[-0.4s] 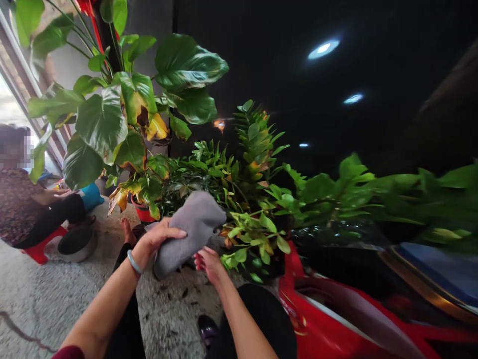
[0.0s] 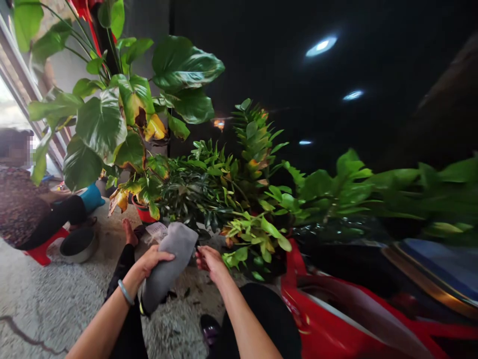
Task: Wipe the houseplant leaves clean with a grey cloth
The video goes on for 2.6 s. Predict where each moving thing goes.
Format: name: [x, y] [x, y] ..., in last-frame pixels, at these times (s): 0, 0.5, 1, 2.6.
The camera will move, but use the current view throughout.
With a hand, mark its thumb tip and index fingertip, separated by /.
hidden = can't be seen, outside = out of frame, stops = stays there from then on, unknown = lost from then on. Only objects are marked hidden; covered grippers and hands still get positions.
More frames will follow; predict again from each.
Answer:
grey cloth with yellow edge: [169, 264] [161, 242] [141, 212] [183, 236]
left hand: [175, 252]/[175, 251] [166, 230]/[165, 231] [143, 208]/[145, 210] [182, 247]/[181, 240]

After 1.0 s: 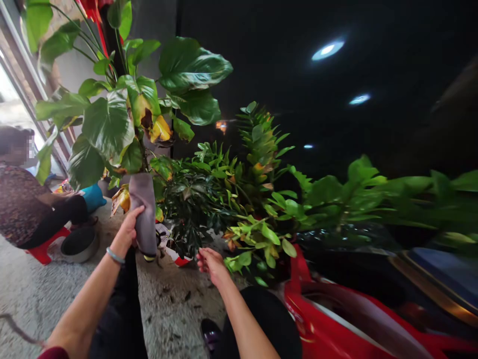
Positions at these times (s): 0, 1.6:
grey cloth with yellow edge: [144, 213] [187, 240]
left hand: [146, 210]/[147, 212] [186, 251]/[185, 243]

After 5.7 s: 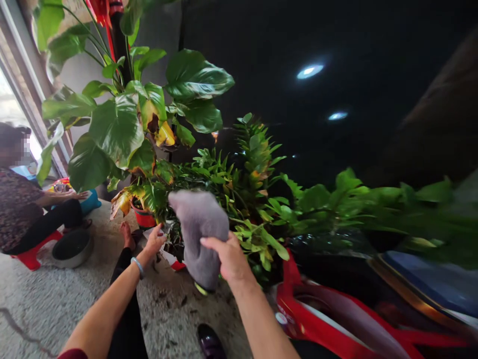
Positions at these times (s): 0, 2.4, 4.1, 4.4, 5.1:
grey cloth with yellow edge: [201, 235] [198, 330] [197, 320] [196, 323] [197, 308]
left hand: [167, 239]/[164, 226] [179, 273]/[179, 264] [178, 306]/[181, 304] [184, 303]/[187, 301] [170, 275]/[173, 270]
right hand: [200, 239]/[204, 232] [195, 300]/[193, 303] [193, 296]/[192, 298] [192, 298]/[191, 300] [195, 293]/[195, 295]

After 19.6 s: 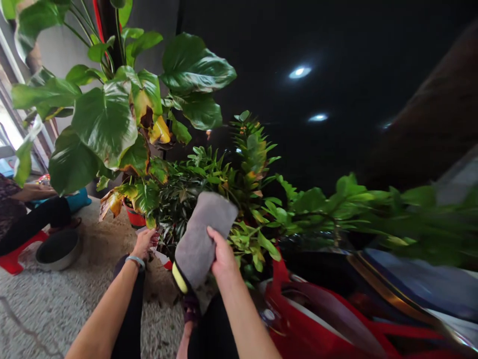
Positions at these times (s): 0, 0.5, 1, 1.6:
grey cloth with yellow edge: [202, 239] [219, 214] [209, 236] [195, 264]
left hand: [158, 228]/[156, 235] [156, 228]/[156, 233] [147, 230]/[147, 235] [142, 229]/[143, 231]
right hand: [205, 228]/[203, 231] [220, 213]/[220, 211] unknown

